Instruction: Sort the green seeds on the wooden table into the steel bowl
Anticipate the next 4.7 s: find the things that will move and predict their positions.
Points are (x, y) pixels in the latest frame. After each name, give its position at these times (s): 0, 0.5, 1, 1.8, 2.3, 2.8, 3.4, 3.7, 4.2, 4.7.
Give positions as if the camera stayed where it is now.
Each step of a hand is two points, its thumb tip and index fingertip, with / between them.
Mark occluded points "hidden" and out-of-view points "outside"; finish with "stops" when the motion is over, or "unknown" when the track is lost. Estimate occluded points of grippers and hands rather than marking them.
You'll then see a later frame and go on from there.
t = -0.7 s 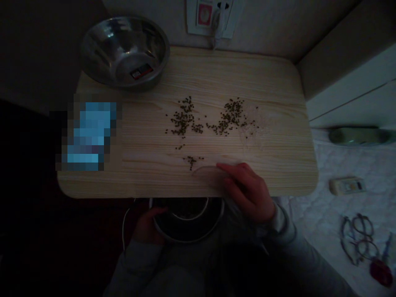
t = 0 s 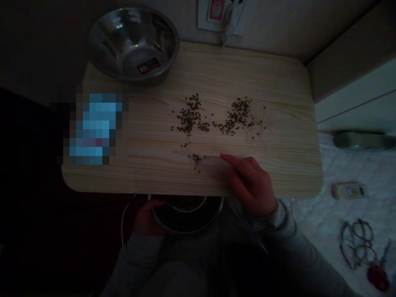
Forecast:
clear plastic scraper: (214, 167) (212, 172) (205, 178) (199, 187) (217, 156) (206, 161) (209, 175) (214, 174) (218, 174) (233, 168)
right hand: (232, 175)/(220, 158) (231, 180)/(219, 162) (224, 186)/(210, 168) (218, 195)/(203, 178) (237, 167)/(227, 147) (220, 176)/(212, 154) (221, 190)/(216, 168) (226, 188)/(222, 167) (230, 189)/(227, 167) (246, 184)/(247, 162)

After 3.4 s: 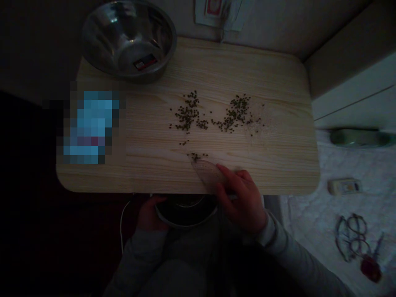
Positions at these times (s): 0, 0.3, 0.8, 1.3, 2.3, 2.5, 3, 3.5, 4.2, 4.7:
clear plastic scraper: (209, 173) (213, 172) (217, 172) (232, 166) (223, 171) (224, 169) (199, 186) (224, 167) (260, 135) (295, 130)
right hand: (220, 188)/(215, 166) (225, 186)/(221, 164) (229, 186)/(226, 165) (245, 182)/(246, 159) (239, 183)/(234, 162) (240, 183)/(236, 161) (221, 197)/(207, 179) (238, 181)/(234, 160) (273, 145)/(275, 128) (308, 142)/(312, 128)

